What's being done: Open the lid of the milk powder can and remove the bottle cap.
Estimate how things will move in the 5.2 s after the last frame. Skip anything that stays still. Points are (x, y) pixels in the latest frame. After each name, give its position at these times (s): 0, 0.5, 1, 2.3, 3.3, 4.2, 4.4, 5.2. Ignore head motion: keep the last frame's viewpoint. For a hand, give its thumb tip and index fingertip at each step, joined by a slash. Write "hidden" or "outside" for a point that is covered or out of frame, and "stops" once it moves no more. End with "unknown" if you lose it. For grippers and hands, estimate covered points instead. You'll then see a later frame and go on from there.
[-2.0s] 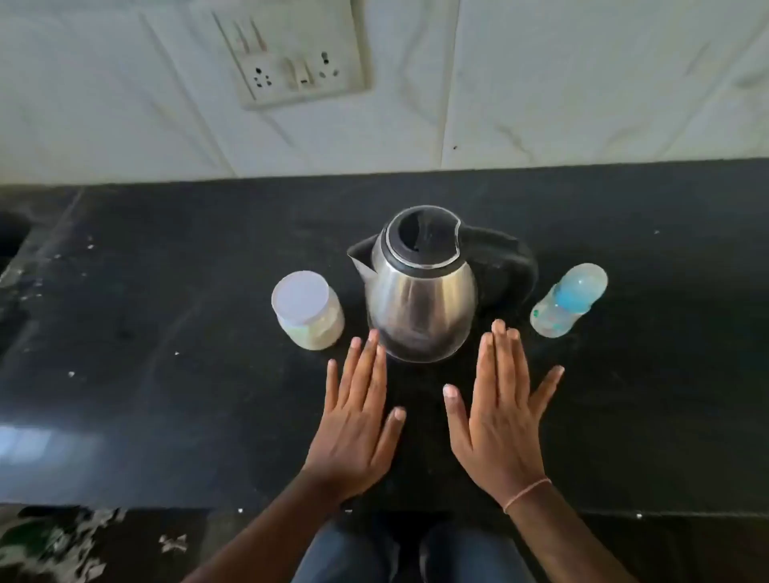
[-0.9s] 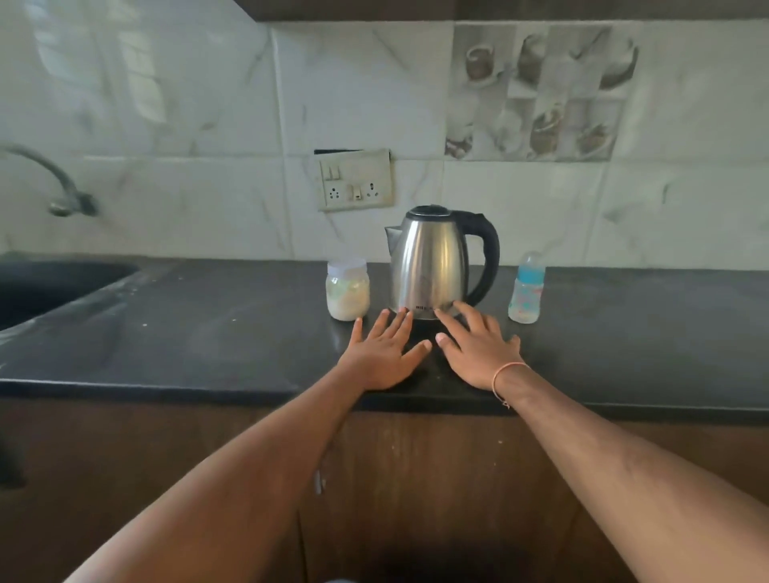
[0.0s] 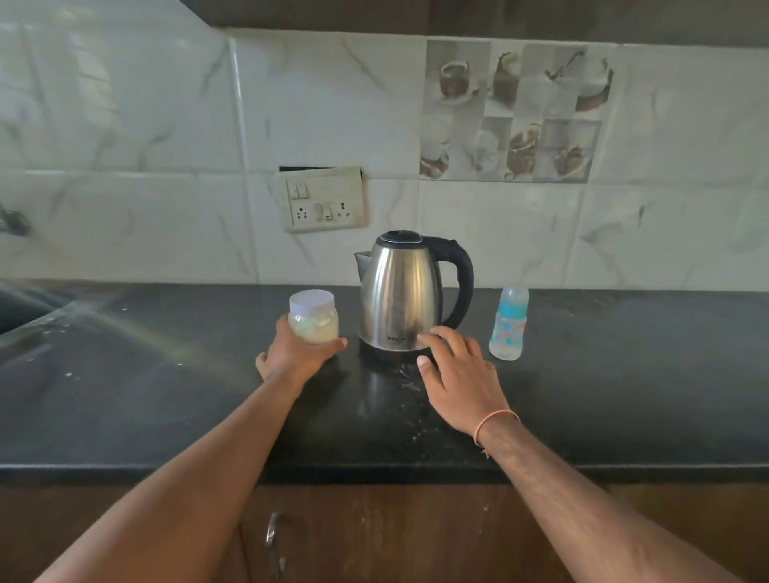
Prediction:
clear jar of milk powder: (314, 325) (404, 366) (412, 377) (415, 373) stops
white round jar lid: (311, 302) (404, 337) (404, 338) (416, 340) (418, 341) (415, 339) (416, 339) (555, 402)
left hand: (345, 339)/(293, 319) (438, 396)/(398, 353) (444, 406)/(407, 352) (446, 407)/(401, 352) (447, 408)/(404, 351) (446, 406)/(405, 351) (446, 406)/(403, 349) (449, 408)/(411, 355)
right hand: (423, 357)/(422, 339) (447, 331)/(441, 322) (367, 351)/(404, 339) (400, 352)/(389, 312) (391, 351)/(385, 310) (400, 360)/(385, 313) (391, 357)/(390, 319) (536, 418)/(564, 377)

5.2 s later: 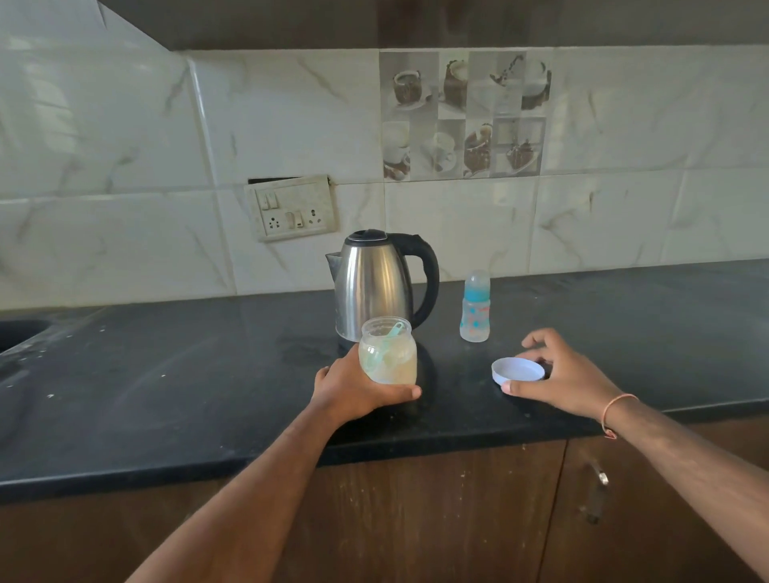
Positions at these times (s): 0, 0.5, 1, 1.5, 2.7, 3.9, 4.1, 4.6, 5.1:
clear jar of milk powder: (388, 356) (388, 354) (384, 350) (340, 351) (303, 358) stops
white round jar lid: (518, 373) (524, 357) (529, 344) stops
patterned baby bottle: (476, 321) (476, 321) (458, 338) (420, 367) (407, 359) (411, 366) stops
clear bottle cap: (477, 284) (477, 284) (460, 295) (419, 316) (407, 318) (462, 282) (469, 307) (470, 326) (470, 326)
bottle nipple with blue ring: (477, 293) (477, 293) (459, 309) (420, 332) (407, 335) stops
small light green scoop: (386, 343) (387, 342) (383, 340) (338, 338) (299, 342) stops
left hand: (420, 386)/(385, 344) (420, 385)/(385, 343) (416, 380)/(371, 336) (372, 378)/(326, 343) (432, 379)/(419, 354) (432, 383)/(412, 354) (432, 384)/(412, 356) (432, 383)/(411, 354) (437, 389)/(414, 355)
right hand: (501, 388)/(524, 350) (477, 329)/(513, 299) (444, 332)/(466, 321) (403, 373)/(427, 350) (393, 333)/(407, 313) (454, 274)/(467, 276) (459, 316)/(473, 300) (456, 332)/(476, 308) (389, 337)/(409, 308)

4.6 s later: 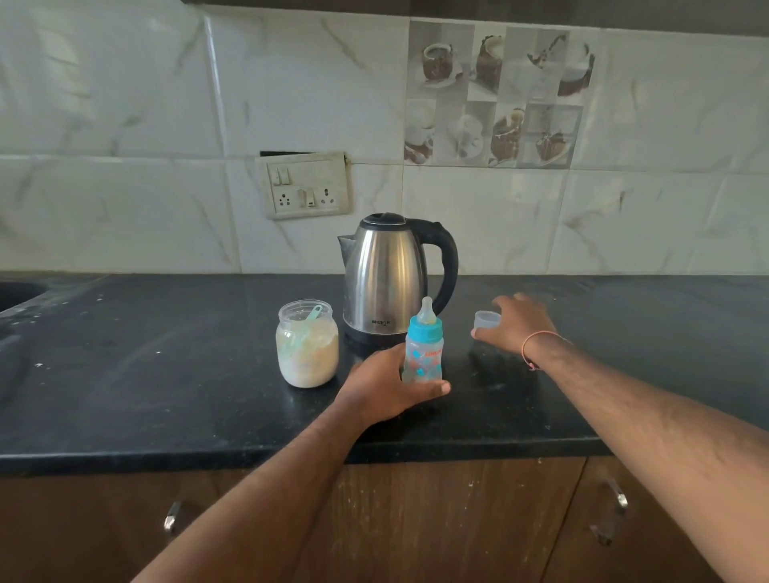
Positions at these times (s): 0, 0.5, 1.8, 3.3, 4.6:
bottle nipple with blue ring: (425, 327) (423, 327) (421, 324) (469, 277) (488, 313)
right hand: (472, 330)/(494, 306) (403, 332)/(427, 301) (418, 327)/(435, 284) (463, 287)/(471, 268) (475, 317)/(489, 306)

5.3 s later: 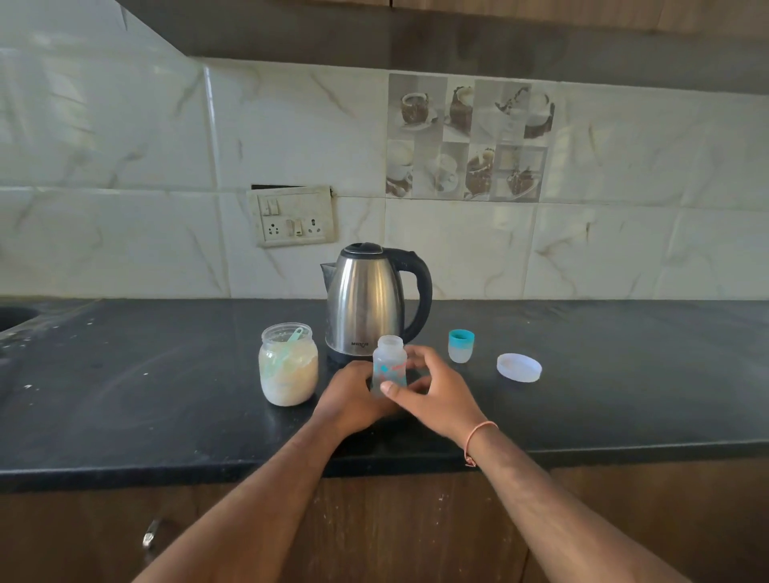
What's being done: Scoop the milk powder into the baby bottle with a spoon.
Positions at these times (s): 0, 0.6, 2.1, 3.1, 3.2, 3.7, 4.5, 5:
clear jar of milk powder: (288, 365) (288, 365) (314, 362) stops
patterned baby bottle: (389, 371) (387, 377) (363, 382) stops
small light green scoop: (286, 350) (286, 350) (328, 334) (320, 356) (320, 356) (319, 341) (402, 329) (394, 338)
left hand: (410, 400)/(399, 376) (316, 376)/(232, 332) (340, 396)/(312, 334) (339, 394)/(312, 333) (338, 395)/(312, 333) (340, 396)/(312, 333) (338, 391)/(306, 335) (338, 391)/(305, 336)
right hand: (383, 383)/(403, 347) (386, 364)/(402, 329) (333, 326)/(340, 323) (320, 344)/(325, 351) (319, 342)/(325, 350) (338, 323)/(340, 338) (426, 314)/(422, 324) (405, 332)/(407, 336)

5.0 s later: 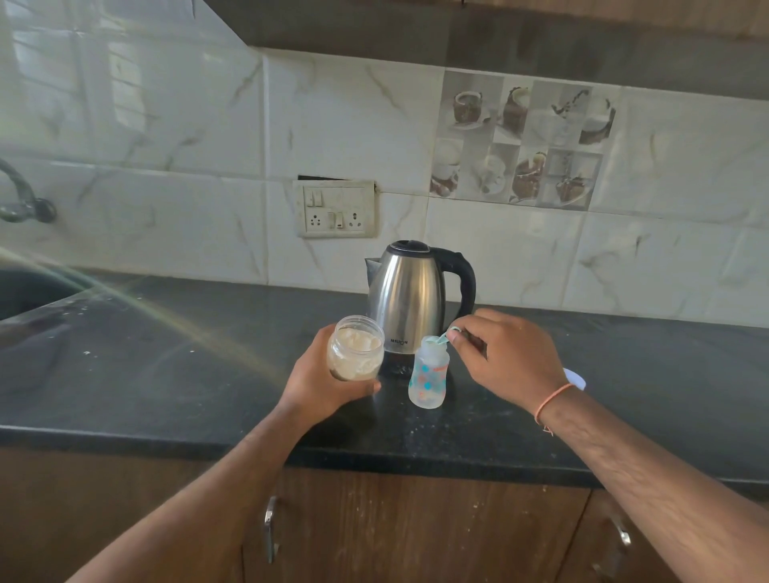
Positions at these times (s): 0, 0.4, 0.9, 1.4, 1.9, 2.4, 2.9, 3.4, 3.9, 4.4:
small light green scoop: (441, 339) (442, 340) (442, 338) (377, 334) (367, 360) (369, 345) (399, 318) (449, 328) (439, 339) (418, 316)
right hand: (454, 334)/(455, 338) (454, 342)/(455, 343) (460, 327)/(457, 336) (399, 323)/(397, 325) (374, 342)/(375, 340) (379, 323)/(375, 338) (431, 308)/(421, 320) (480, 310)/(468, 326) (456, 336)/(453, 336) (451, 301)/(440, 310)

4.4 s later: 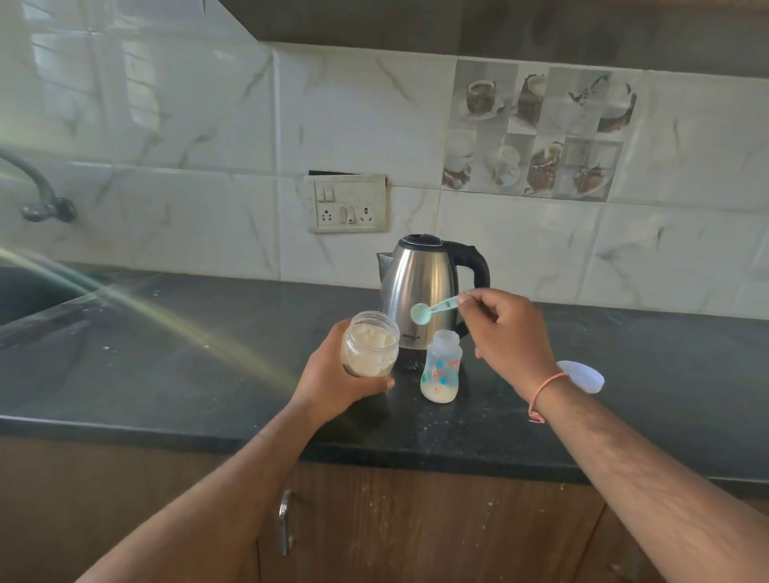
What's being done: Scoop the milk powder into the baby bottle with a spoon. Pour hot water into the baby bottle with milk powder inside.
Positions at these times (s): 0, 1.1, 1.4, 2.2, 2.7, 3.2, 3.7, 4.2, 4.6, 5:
clear jar of milk powder: (370, 347) (327, 340) (284, 334) stops
patterned baby bottle: (441, 371) (445, 369) (432, 371) (403, 363) (393, 354) (386, 349) (378, 349) (387, 350) (393, 346) (384, 336)
small light green scoop: (431, 310) (329, 325) (286, 319) stops
steel electric kettle with black handle: (419, 297) (419, 297) (419, 297) (419, 297) (419, 297) (426, 305) (455, 325) (495, 343) (493, 341) (485, 337)
left hand: (394, 382)/(364, 321) (357, 357)/(317, 325) (325, 328)/(254, 298) (418, 388)/(401, 350) (413, 367)/(402, 348) (407, 355)/(392, 334) (400, 343)/(388, 335) (408, 342)/(395, 334) (413, 345)/(400, 330) (402, 334)/(397, 326)
right hand: (465, 295)/(454, 304) (430, 393)/(448, 360) (416, 397)/(437, 352) (508, 319)/(509, 296) (490, 252)/(467, 274) (501, 255)/(474, 293) (545, 268)/(521, 309) (581, 266)/(578, 315) (573, 259)/(573, 307) (558, 248)/(559, 294)

